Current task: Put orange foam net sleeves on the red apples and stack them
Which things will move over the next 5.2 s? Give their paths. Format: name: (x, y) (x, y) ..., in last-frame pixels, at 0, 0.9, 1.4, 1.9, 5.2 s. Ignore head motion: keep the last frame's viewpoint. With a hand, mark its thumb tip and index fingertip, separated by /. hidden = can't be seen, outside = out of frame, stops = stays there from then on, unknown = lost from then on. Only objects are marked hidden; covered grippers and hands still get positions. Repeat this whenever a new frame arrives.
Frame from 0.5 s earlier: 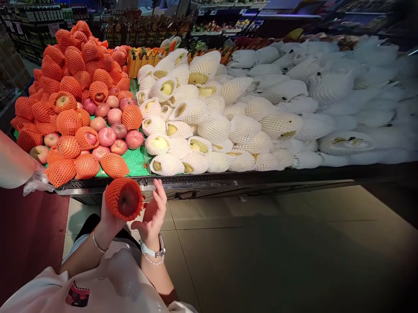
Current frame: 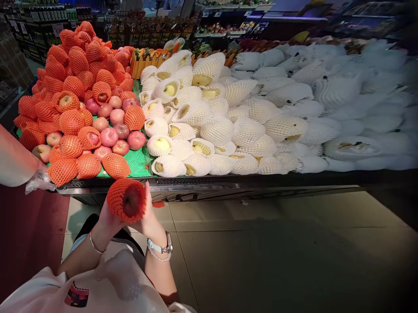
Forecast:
red apple: (131, 201) (145, 159) (140, 157) stops
orange foam net sleeve: (125, 200) (144, 162) (140, 159) (139, 158) (137, 162)
left hand: (116, 191)/(127, 189) (138, 184)/(133, 164) (138, 172)/(139, 144) (129, 167)/(140, 144) (69, 172)/(84, 157)
right hand: (117, 220)/(141, 182) (133, 169)/(156, 156) (133, 168)/(149, 153) (141, 172)/(150, 155) (169, 237)/(171, 241)

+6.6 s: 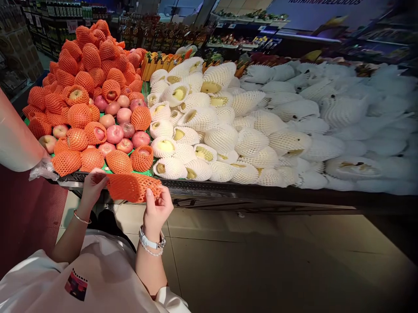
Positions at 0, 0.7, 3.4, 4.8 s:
orange foam net sleeve: (133, 188) (129, 190) (87, 183) hidden
red apple: (114, 134) (114, 134) (114, 134) (107, 172)
left hand: (110, 176)/(106, 176) (116, 195)/(111, 203) (86, 170)/(100, 172) unknown
right hand: (146, 187)/(147, 189) (140, 197)/(139, 184) (120, 168)/(109, 171) (103, 185)/(110, 160)

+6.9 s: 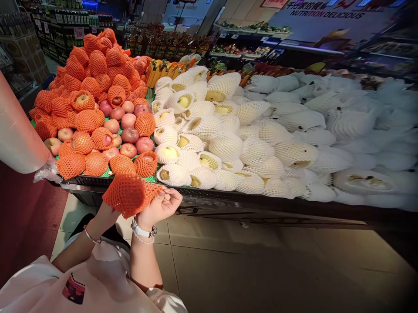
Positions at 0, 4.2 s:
orange foam net sleeve: (128, 195) (62, 131)
red apple: (129, 195) (62, 131)
left hand: (125, 205)/(128, 198) (88, 156)/(88, 148)

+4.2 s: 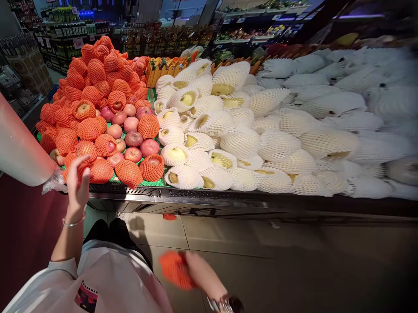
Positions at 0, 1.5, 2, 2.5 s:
orange foam net sleeve: hidden (131, 202) (128, 204) (119, 209)
left hand: (90, 167)/(90, 159) (133, 217)/(144, 207) unknown

